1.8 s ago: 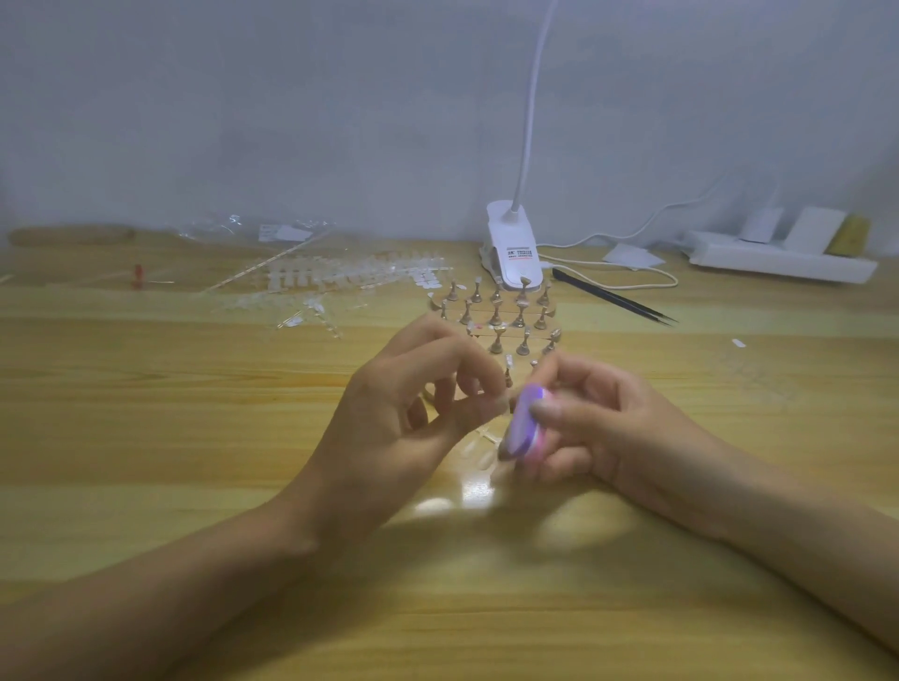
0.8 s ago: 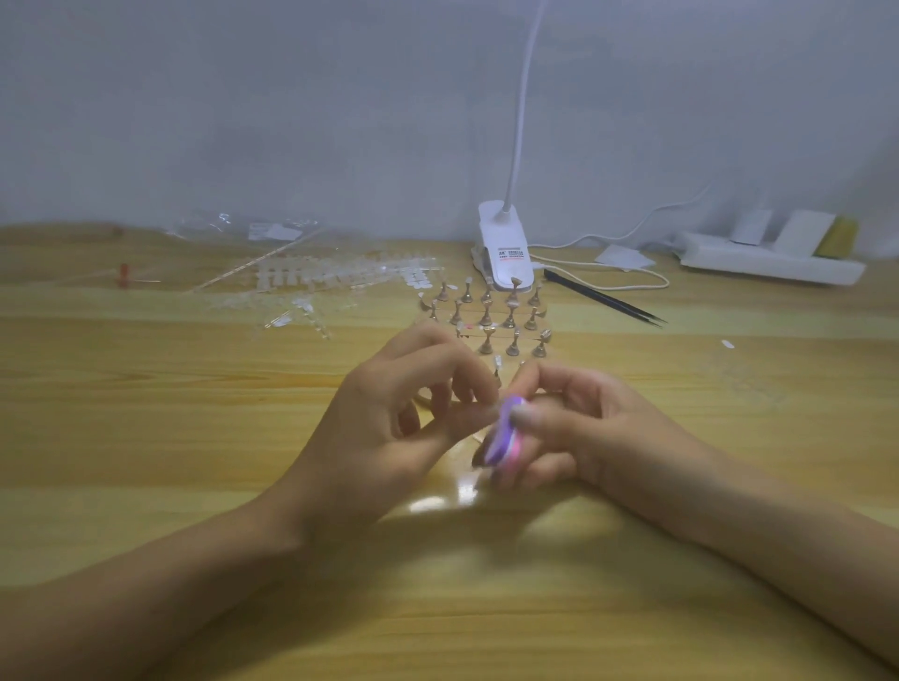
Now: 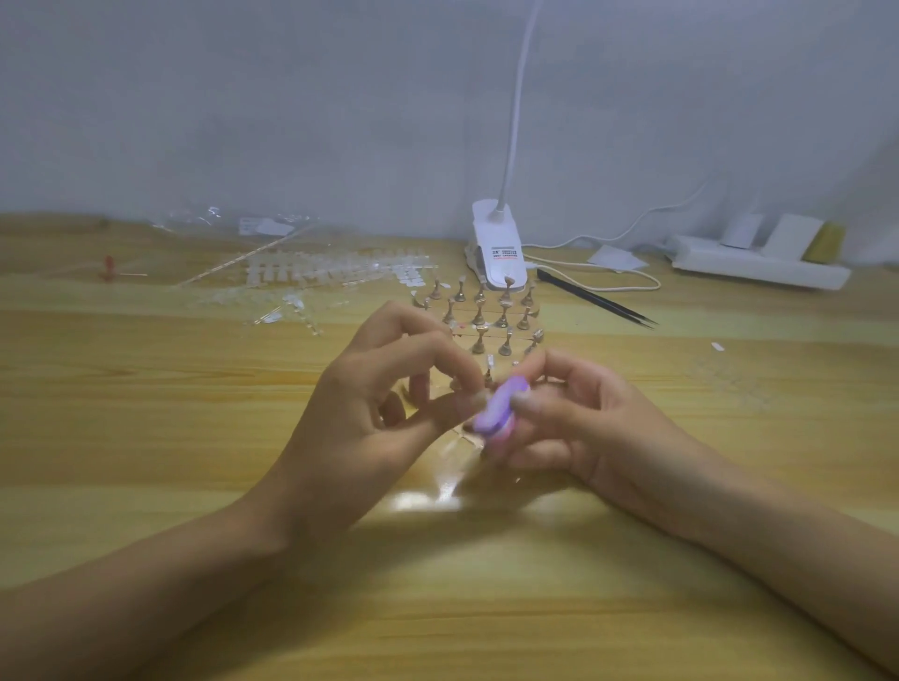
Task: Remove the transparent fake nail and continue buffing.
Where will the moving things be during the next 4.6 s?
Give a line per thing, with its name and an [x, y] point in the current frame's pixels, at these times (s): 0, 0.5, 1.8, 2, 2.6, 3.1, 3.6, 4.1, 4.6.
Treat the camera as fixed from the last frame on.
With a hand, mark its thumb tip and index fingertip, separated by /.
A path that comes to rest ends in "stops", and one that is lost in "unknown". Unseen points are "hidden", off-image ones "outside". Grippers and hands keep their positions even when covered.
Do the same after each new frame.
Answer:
purple oval nail buffer: [500, 407] [507, 404] [496, 429] [493, 435] [509, 396] [499, 424] [509, 404] stops
right hand: [506, 404]/[502, 400] [519, 393]/[502, 388] [510, 414]/[501, 394] [509, 417]/[498, 399] [514, 398]/[510, 386] [515, 403]/[508, 392] [527, 392]/[514, 392] [515, 391]/[515, 393] [525, 396]/[521, 392]

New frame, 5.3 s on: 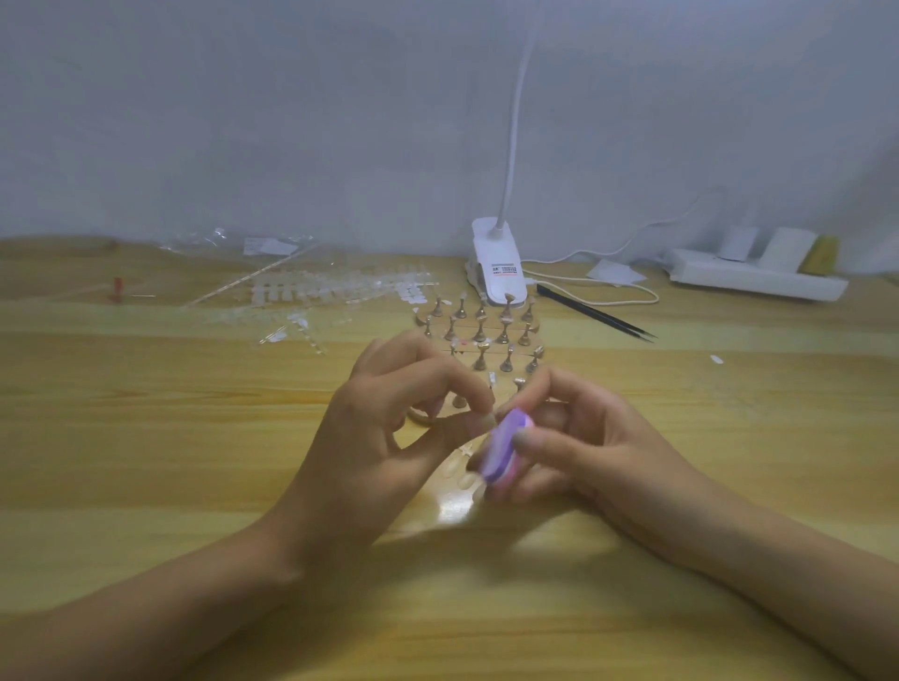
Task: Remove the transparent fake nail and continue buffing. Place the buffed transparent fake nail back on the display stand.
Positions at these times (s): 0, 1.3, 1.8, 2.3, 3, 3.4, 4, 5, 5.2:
purple oval nail buffer: [504, 447] [601, 390] [608, 387] stops
transparent fake nail: [493, 417] [471, 396] [519, 402] [561, 308] [540, 367] [518, 382] stops
clear strip of fake nails: [462, 463] [462, 463] [462, 463] [462, 463] [462, 463] [462, 463] [462, 463] [496, 474] [501, 476]
left hand: [506, 421]/[490, 422] [486, 405]/[468, 406] [538, 409]/[523, 411] [560, 352]/[533, 305] [533, 386]/[535, 342] [557, 386]/[539, 308] [548, 386]/[533, 285] [496, 487]/[523, 453] [502, 468]/[508, 431]
right hand: [509, 421]/[514, 413] [605, 419]/[617, 404] [512, 442]/[513, 396] [559, 320]/[569, 296] [543, 377]/[540, 360] [520, 386]/[519, 372] [512, 391]/[517, 366] [515, 492]/[505, 462] [513, 471]/[516, 455]

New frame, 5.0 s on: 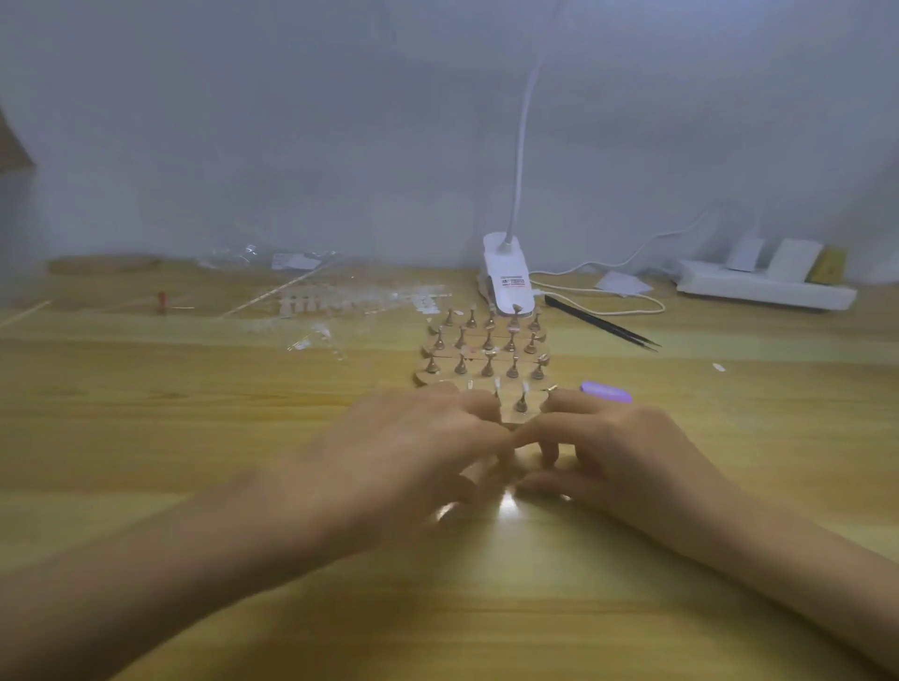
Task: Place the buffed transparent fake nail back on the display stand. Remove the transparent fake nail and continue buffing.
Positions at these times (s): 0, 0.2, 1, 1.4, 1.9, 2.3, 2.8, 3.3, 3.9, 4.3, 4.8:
purple oval nail buffer: [604, 393] [604, 393] [604, 393] [604, 393] [604, 393] [604, 393] [604, 393] [604, 393] [506, 443] [518, 418] [512, 417]
transparent fake nail: hidden hidden hidden hidden [510, 480] [503, 481] [519, 440] [489, 395] [493, 412] stops
clear strip of fake nails: [497, 468] [500, 470] [493, 460] [500, 455] [492, 449] [501, 448] [467, 448] stops
left hand: [497, 483]/[523, 453] [504, 466]/[510, 433] [506, 489]/[494, 460] [508, 485]/[494, 453] [515, 477]/[495, 450] [495, 466]/[474, 460] [532, 454]/[516, 433] [504, 408]/[491, 405] [508, 423]/[490, 421] [500, 414]/[489, 415] [503, 411]/[486, 416]
right hand: [515, 487]/[507, 461] [515, 470]/[517, 455] [544, 461]/[533, 473] [532, 479]/[535, 466] [515, 502]/[518, 471] [516, 483]/[514, 488] [518, 439]/[518, 444] [578, 376]/[573, 354] [520, 455]/[524, 439] [515, 402]/[512, 416] [513, 409]/[504, 419]

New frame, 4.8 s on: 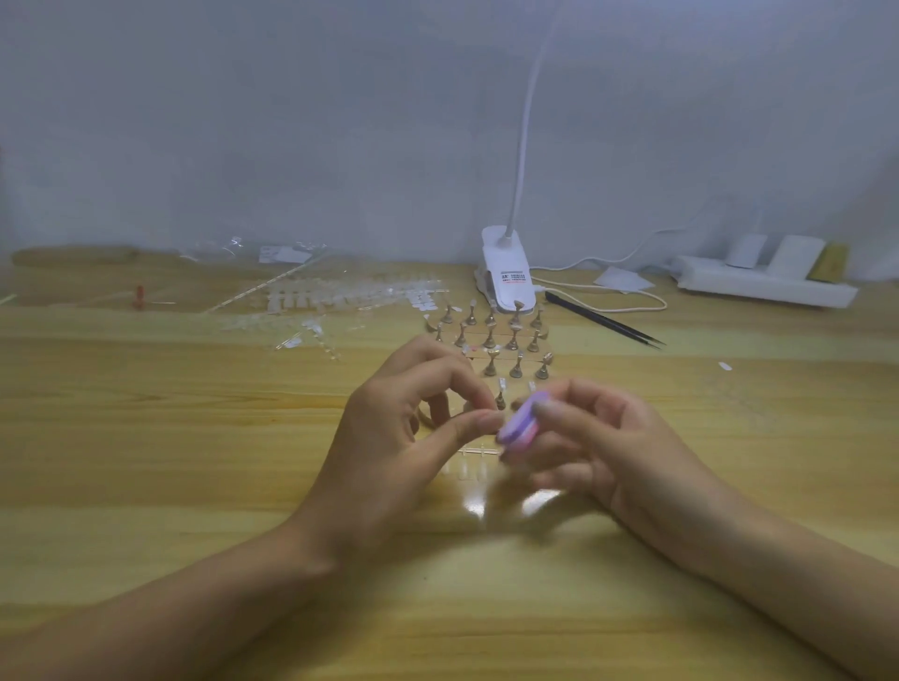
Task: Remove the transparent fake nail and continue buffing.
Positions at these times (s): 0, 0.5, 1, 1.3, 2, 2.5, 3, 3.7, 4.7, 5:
purple oval nail buffer: [523, 421] [503, 467] [528, 416] [525, 436] [509, 454] [523, 430] [516, 442] [506, 460] [518, 438] [512, 451]
right hand: [525, 414]/[513, 423] [508, 429]/[510, 437] [528, 409]/[531, 417] [518, 422]/[529, 425] [516, 418]/[516, 426] [525, 417]/[524, 423] [518, 427]/[520, 430] [513, 438]/[519, 437] [517, 426]/[521, 433] [517, 426]/[520, 435]

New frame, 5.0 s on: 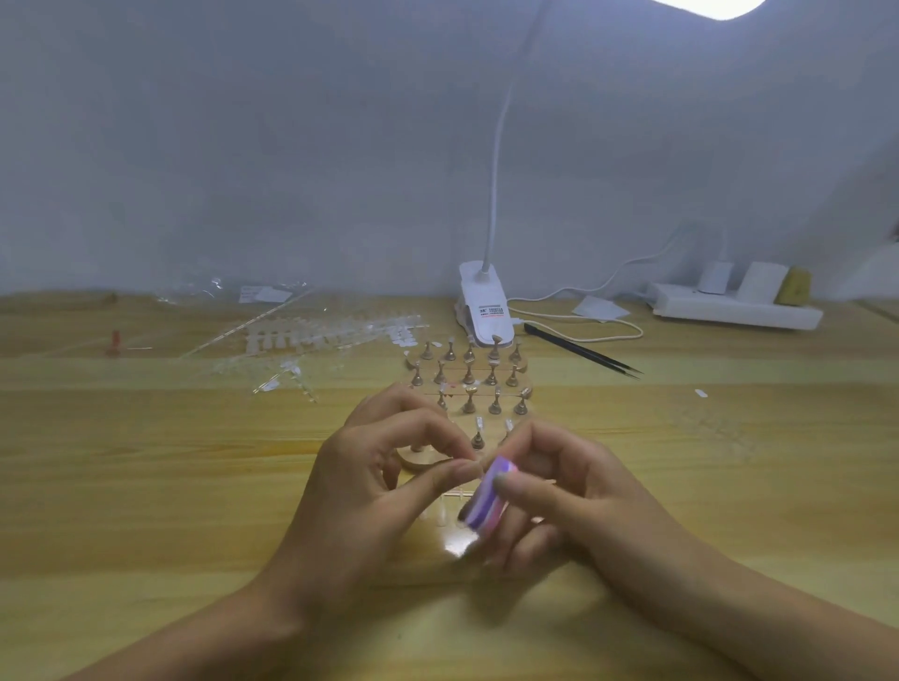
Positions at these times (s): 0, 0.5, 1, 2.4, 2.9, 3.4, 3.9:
purple oval nail buffer: [487, 496] [504, 466] [503, 468] [510, 468] [488, 505] [518, 448] [505, 473]
right hand: [491, 470]/[495, 478] [504, 461]/[500, 470] [509, 457]/[503, 456] [500, 465]/[511, 464] [489, 472]/[497, 475] [513, 445]/[518, 448] [502, 452]/[509, 461]

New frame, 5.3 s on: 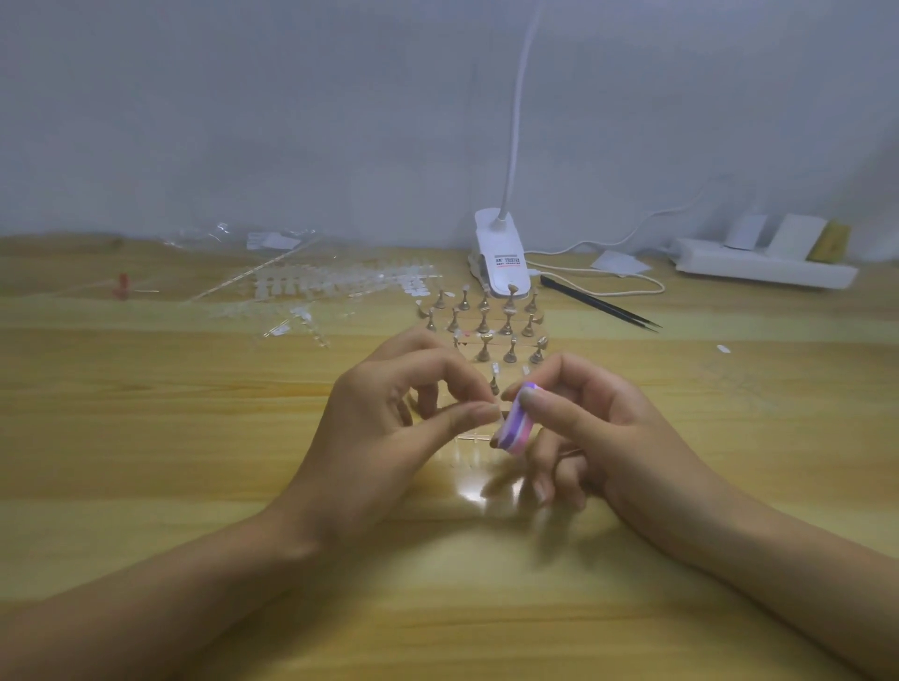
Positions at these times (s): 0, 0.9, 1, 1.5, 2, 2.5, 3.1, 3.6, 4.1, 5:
purple oval nail buffer: [517, 418] [515, 422] [507, 440] [518, 416] [499, 447] [518, 411] [528, 413] [520, 426] [514, 441] [528, 414]
transparent fake nail: [499, 406] [501, 408] [498, 407] [500, 408] [497, 405] [498, 411] [507, 423] [501, 410] [504, 415] [506, 417]
right hand: [519, 395]/[521, 408] [511, 400]/[522, 414] [505, 406]/[517, 417] [517, 402]/[523, 412] [506, 418]/[510, 419] [523, 400]/[521, 406] [522, 394]/[524, 402] [514, 405]/[522, 405] [505, 400]/[518, 406] [521, 392]/[532, 401]

